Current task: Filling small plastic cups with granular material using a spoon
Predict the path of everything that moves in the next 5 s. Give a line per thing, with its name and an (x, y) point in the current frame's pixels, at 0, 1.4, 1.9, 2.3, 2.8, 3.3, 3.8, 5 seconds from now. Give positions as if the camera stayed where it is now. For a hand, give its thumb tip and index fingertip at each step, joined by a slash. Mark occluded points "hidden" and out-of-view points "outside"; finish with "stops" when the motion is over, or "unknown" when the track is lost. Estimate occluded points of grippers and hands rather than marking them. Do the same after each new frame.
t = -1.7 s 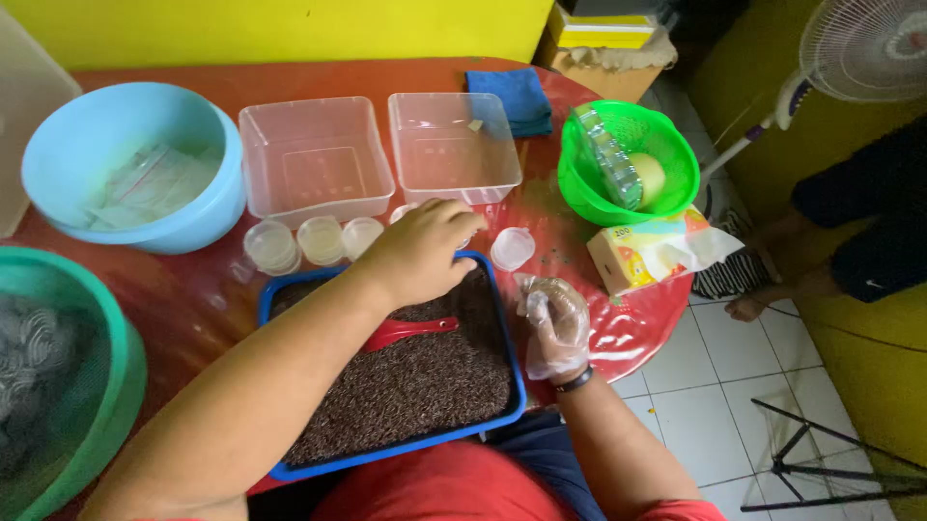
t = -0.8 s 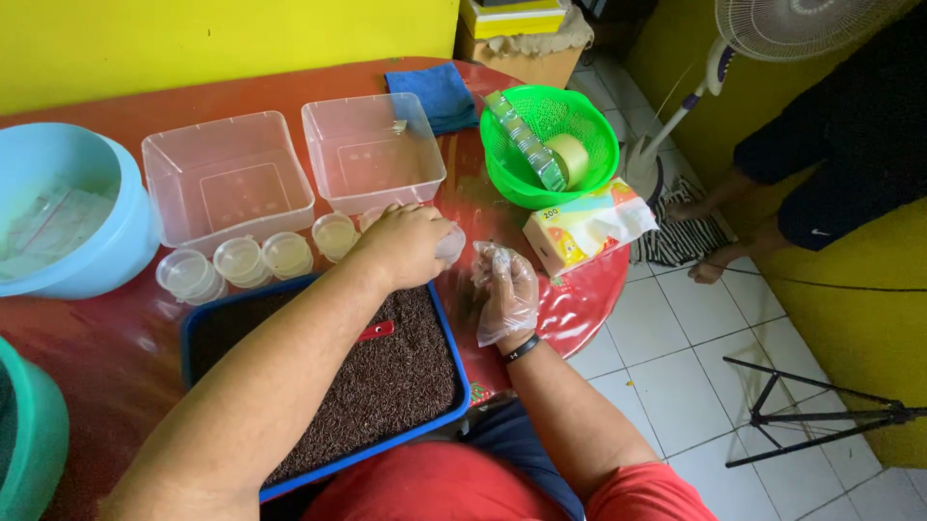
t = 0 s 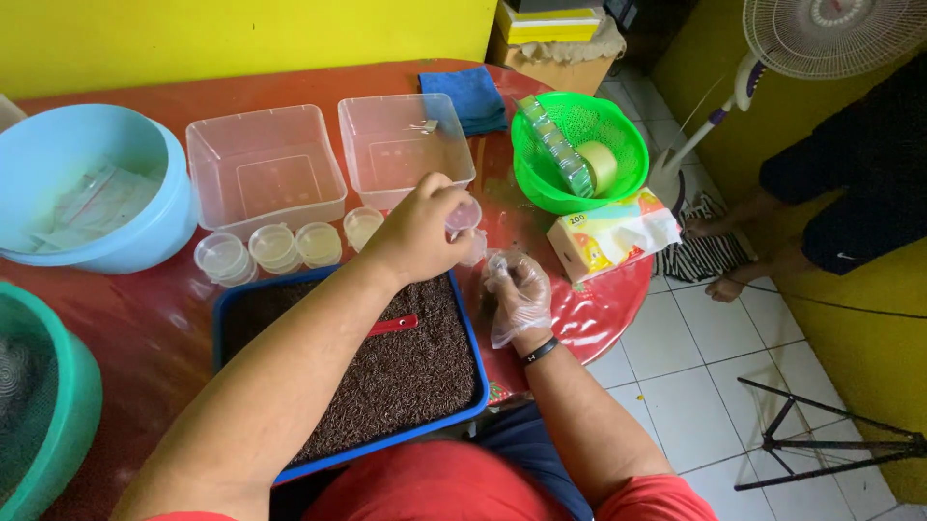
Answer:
small clear plastic cup with hinged lid: (462, 214) (195, 334) (195, 335) (194, 351) (271, 347) (156, 359) (153, 352) (258, 416)
red plastic spoon: (390, 326) (368, 323) (358, 342) (369, 326) (375, 319) stops
white tissue sheet: (655, 230) (655, 230) (655, 230) (655, 230) (655, 230) (641, 228) (627, 227) outside
left hand: (465, 233)/(469, 203) (231, 342)/(202, 313) (233, 342)/(200, 313) (244, 354)/(200, 322) (305, 366)/(277, 324) (193, 361)/(158, 344) (190, 355)/(155, 334) (292, 439)/(246, 377)
right hand: (492, 261)/(492, 273) (363, 336)/(371, 323) (360, 351)/(369, 341) (369, 330)/(368, 324) (381, 333)/(383, 319) (610, 234)/(597, 215) (651, 224)/(649, 224) outside

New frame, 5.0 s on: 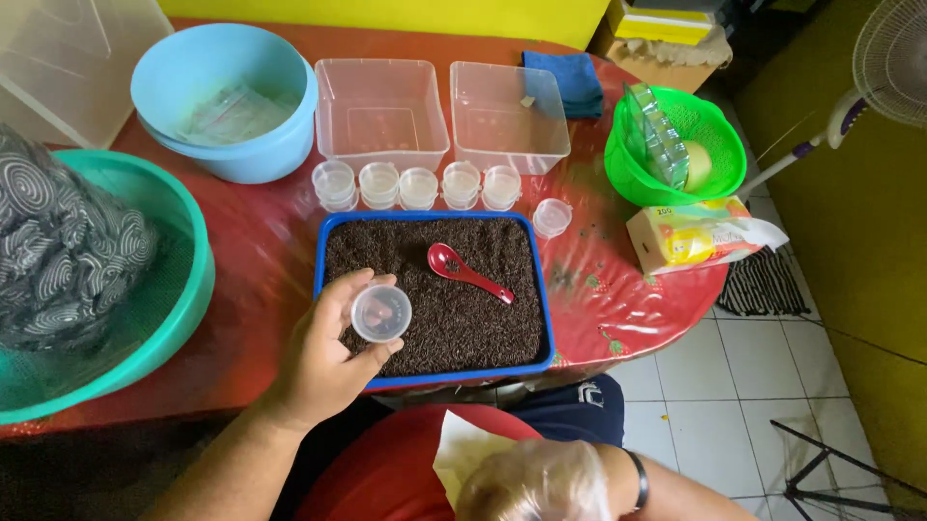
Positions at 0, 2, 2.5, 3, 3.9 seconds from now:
small clear plastic cup with hinged lid: (381, 313) (431, 397) (427, 396) (422, 356) (430, 353)
white tissue sheet: (463, 450) (743, 404) (670, 401) (580, 410) (464, 397)
left hand: (397, 344)/(372, 278) (449, 432)/(436, 361) (444, 428)/(433, 363) (444, 395)/(417, 332) (436, 399)/(414, 334)
right hand: outside outside/(915, 458) (737, 416)/(767, 400) (559, 404)/(540, 383) (454, 387)/(436, 344)

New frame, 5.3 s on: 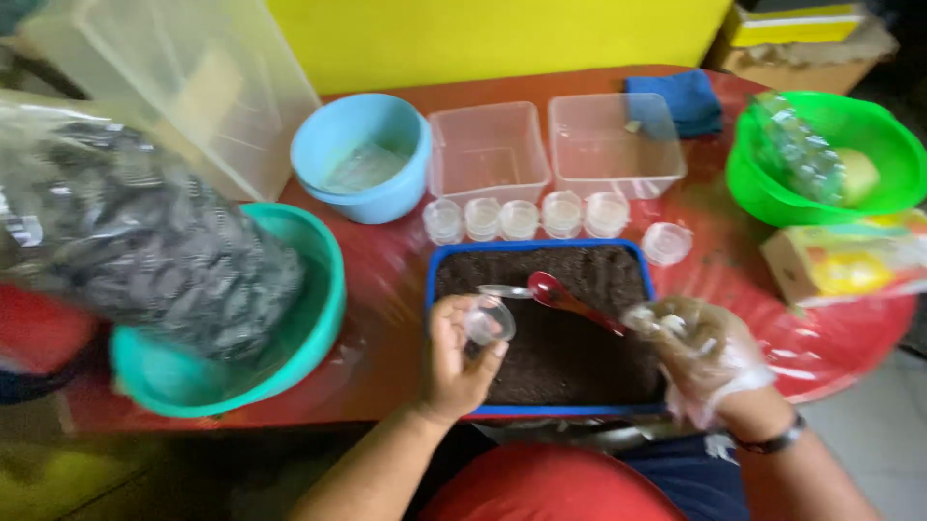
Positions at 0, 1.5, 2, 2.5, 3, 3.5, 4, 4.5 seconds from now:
small clear plastic cup with hinged lid: (488, 321) (498, 327) (500, 329) (498, 320) (498, 318) (540, 346) (534, 350) (550, 362)
white tissue sheet: (672, 326) (693, 329) (734, 309) (663, 318) (677, 318) (570, 340) (545, 355) (564, 395)
left hand: (502, 340)/(472, 301) (510, 353)/(488, 310) (510, 355)/(487, 311) (508, 342)/(483, 303) (510, 342)/(483, 301) (549, 382)/(538, 326) (549, 374)/(529, 326) (553, 395)/(547, 339)
right hand: (644, 331)/(645, 320) (659, 330)/(655, 328) (707, 310)/(696, 290) (639, 314)/(630, 307) (679, 298)/(661, 278) (574, 327)/(581, 322) (550, 370)/(532, 360) (552, 390)/(545, 377)

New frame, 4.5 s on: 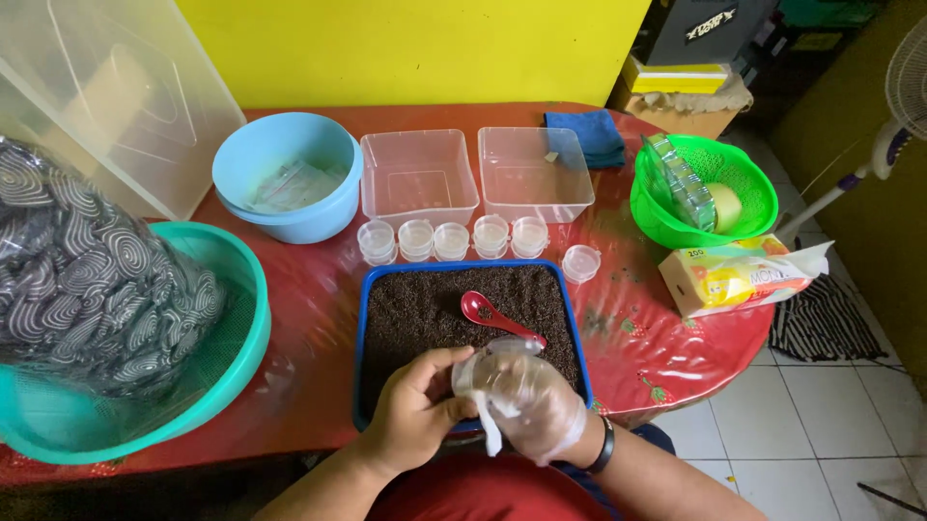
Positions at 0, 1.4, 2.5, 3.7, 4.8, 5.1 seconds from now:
small clear plastic cup with hinged lid: (472, 376) (461, 376) (472, 357) (477, 361) (480, 363) (473, 359)
white tissue sheet: (485, 407) (535, 391) (486, 360) (489, 369) (492, 363) (483, 365)
left hand: (475, 408)/(469, 354) (450, 395)/(465, 356) (477, 379)/(457, 333) (474, 380)/(466, 339) (482, 399)/(468, 345) (468, 381)/(468, 339)
right hand: (474, 403)/(467, 390) (558, 385)/(543, 370) (484, 392)/(473, 373) (488, 375)/(471, 365) (485, 377)/(478, 369) (489, 381)/(468, 361)

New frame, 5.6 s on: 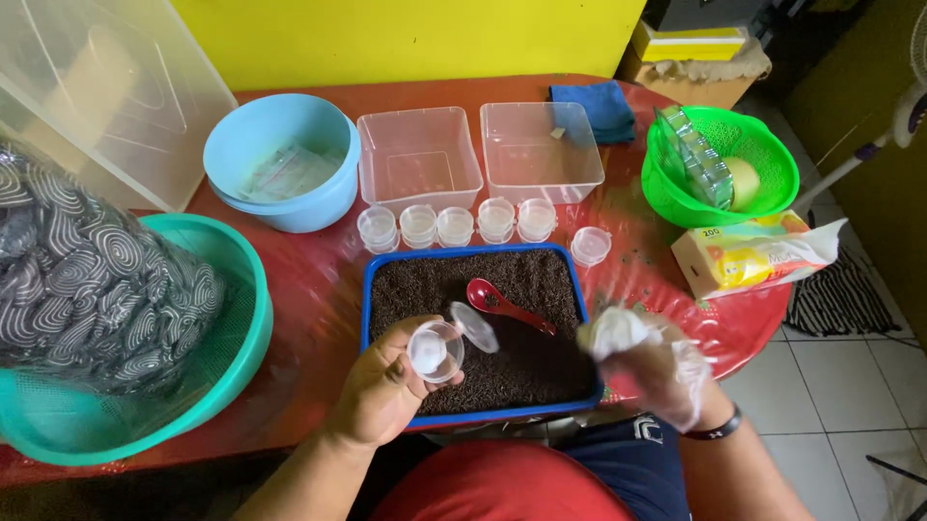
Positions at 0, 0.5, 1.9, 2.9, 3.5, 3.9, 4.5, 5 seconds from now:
small clear plastic cup with hinged lid: (435, 352) (388, 216) (395, 255) (439, 269) (452, 294) (451, 294) (451, 295) (455, 340)
red plastic spoon: (504, 305) (504, 305) (493, 298) (500, 291) (502, 293) (505, 269) (548, 291) (565, 317)
white tissue sheet: (616, 333) (629, 291) (587, 286) stops
left hand: (404, 363)/(438, 323) (395, 229)/(370, 207) (401, 269)/(387, 248) (439, 292)/(422, 259) (449, 317)/(444, 278) (448, 316)/(447, 275) (444, 321)/(441, 284) (455, 366)/(442, 334)
right hand: (600, 343)/(599, 349) (620, 318)/(618, 294) (546, 329)/(544, 319) (520, 302)/(523, 290) (533, 296)/(532, 300) (560, 281)/(552, 283) (573, 317)/(575, 310) (573, 321)/(571, 322)

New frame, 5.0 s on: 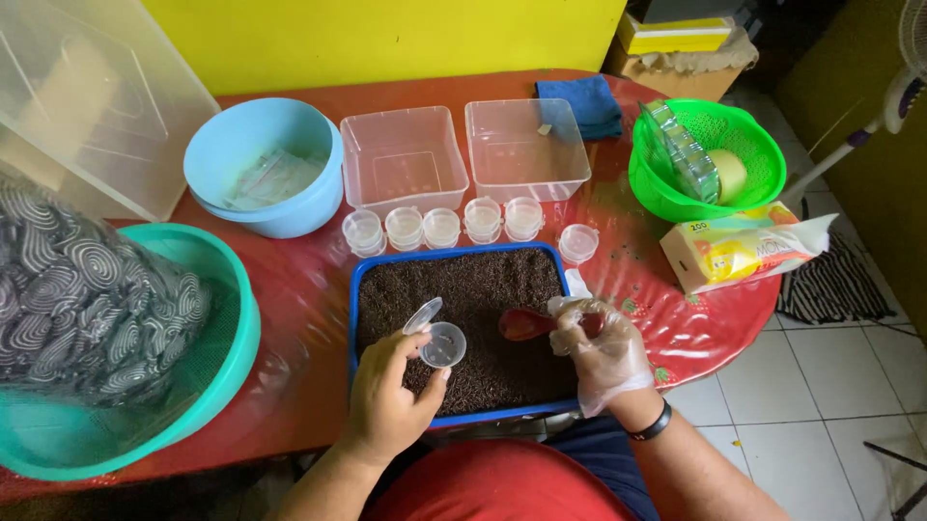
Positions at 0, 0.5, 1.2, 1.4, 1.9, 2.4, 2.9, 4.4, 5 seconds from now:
small clear plastic cup with hinged lid: (442, 344) (450, 352) (451, 352) (453, 351) (453, 350) (454, 351) (454, 351) (453, 363) (454, 363)
red plastic spoon: (542, 324) (511, 326) (545, 330) (535, 326) (549, 333) (539, 344) (512, 337) (539, 336) (535, 336)
left hand: (443, 371)/(428, 339) (449, 377)/(435, 340) (451, 377)/(437, 342) (452, 375)/(439, 340) (451, 375)/(440, 340) (453, 375)/(440, 339) (453, 375)/(442, 340) (452, 389)/(440, 352) (452, 388)/(440, 352)
right hand: (562, 321)/(559, 322) (542, 333)/(542, 335) (565, 323)/(559, 324) (569, 314)/(563, 322) (572, 328)/(574, 333) (562, 331)/(555, 331) (547, 355)/(543, 342) (564, 331)/(561, 336) (564, 326)/(554, 326)

